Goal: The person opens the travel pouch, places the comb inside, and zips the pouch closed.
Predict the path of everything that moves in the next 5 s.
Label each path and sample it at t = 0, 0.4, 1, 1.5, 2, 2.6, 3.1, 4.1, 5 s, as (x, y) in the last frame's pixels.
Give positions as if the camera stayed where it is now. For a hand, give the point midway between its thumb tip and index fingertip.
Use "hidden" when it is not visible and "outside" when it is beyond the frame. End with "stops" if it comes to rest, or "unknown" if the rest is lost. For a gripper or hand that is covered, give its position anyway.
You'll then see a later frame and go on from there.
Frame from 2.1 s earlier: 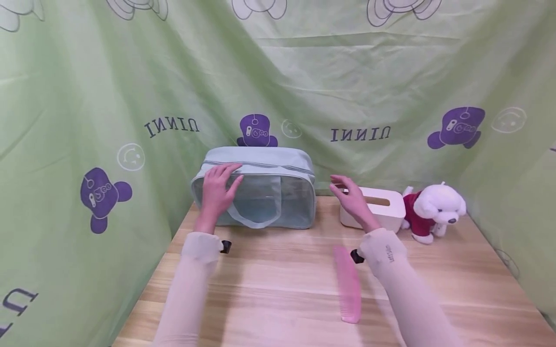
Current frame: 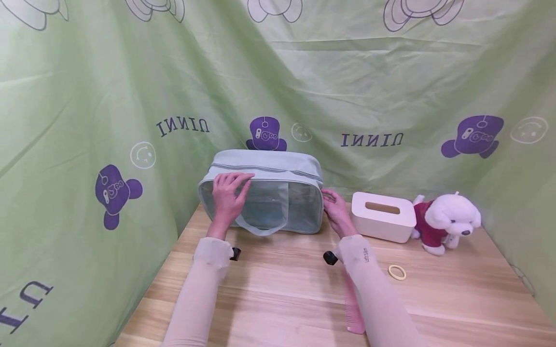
light blue travel pouch: (264, 192) (264, 191) (264, 192) (264, 193) (267, 196) (274, 201) stops
left hand: (251, 178) (251, 178) (251, 178) (251, 178) (253, 182) (263, 189) (264, 191) (265, 192) (230, 187)
right hand: (320, 195) (320, 196) (323, 192) (327, 182) (328, 178) (317, 172) (312, 171) (289, 169) (290, 170)

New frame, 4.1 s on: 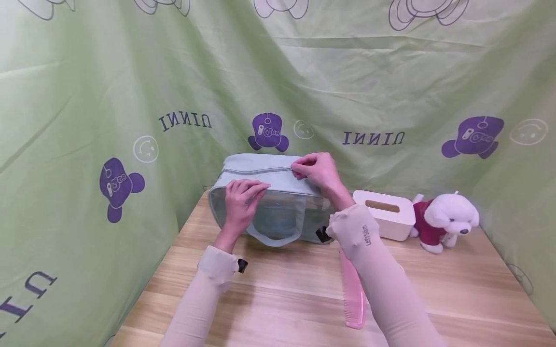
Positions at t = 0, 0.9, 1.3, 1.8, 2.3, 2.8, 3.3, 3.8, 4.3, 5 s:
left hand: (267, 189) (233, 182) (232, 186) stops
right hand: (292, 165) (293, 167) (288, 167) (272, 168) (259, 172) (261, 170) (259, 172) (253, 173) (257, 178) (298, 188)

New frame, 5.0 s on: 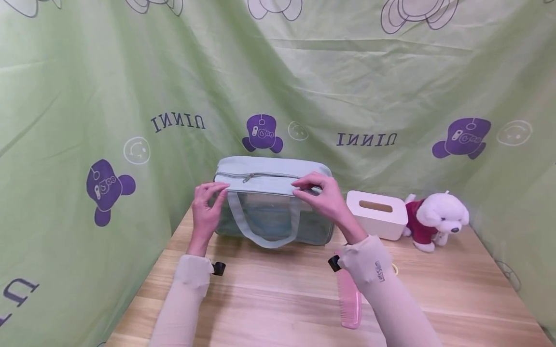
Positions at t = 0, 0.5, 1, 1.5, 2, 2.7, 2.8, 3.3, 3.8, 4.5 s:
left hand: (226, 189) (225, 188) (233, 174) (249, 170) (250, 176) (248, 177) (249, 175) (248, 174) (244, 170) (229, 166)
right hand: (293, 189) (303, 195) stops

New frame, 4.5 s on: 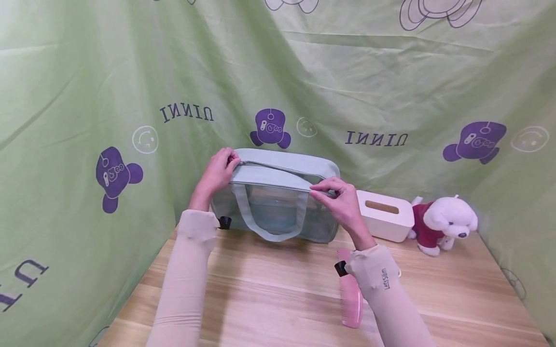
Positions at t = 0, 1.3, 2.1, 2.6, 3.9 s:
left hand: (237, 160) (216, 162) (216, 166) (218, 167) (229, 163)

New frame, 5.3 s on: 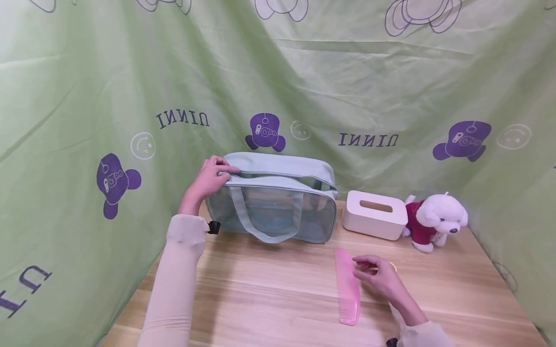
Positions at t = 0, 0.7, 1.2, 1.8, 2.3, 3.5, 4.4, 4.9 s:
pink comb: (347, 286) (347, 286) (347, 286) (347, 286) (347, 285) (346, 275) stops
left hand: (232, 173) (234, 171) (233, 167) (237, 159) (234, 163) stops
right hand: (355, 268) (353, 272) (350, 273) (348, 272) (347, 274) (351, 274) (346, 278) (345, 280)

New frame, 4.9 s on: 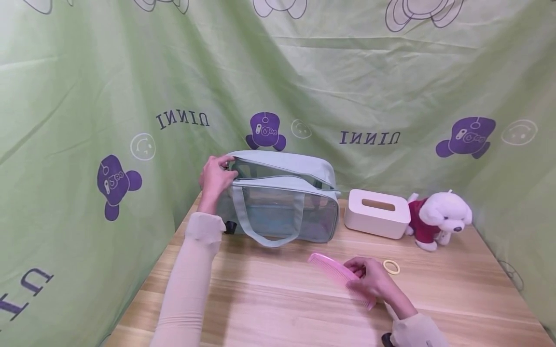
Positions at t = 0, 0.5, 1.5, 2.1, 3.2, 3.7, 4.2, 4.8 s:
pink comb: (345, 276) (347, 276) (363, 259) (374, 232) (340, 186) (318, 182) (310, 181) (300, 183)
right hand: (347, 279) (349, 277) (371, 256) (383, 233) (349, 184) (328, 178) (318, 175) (308, 176)

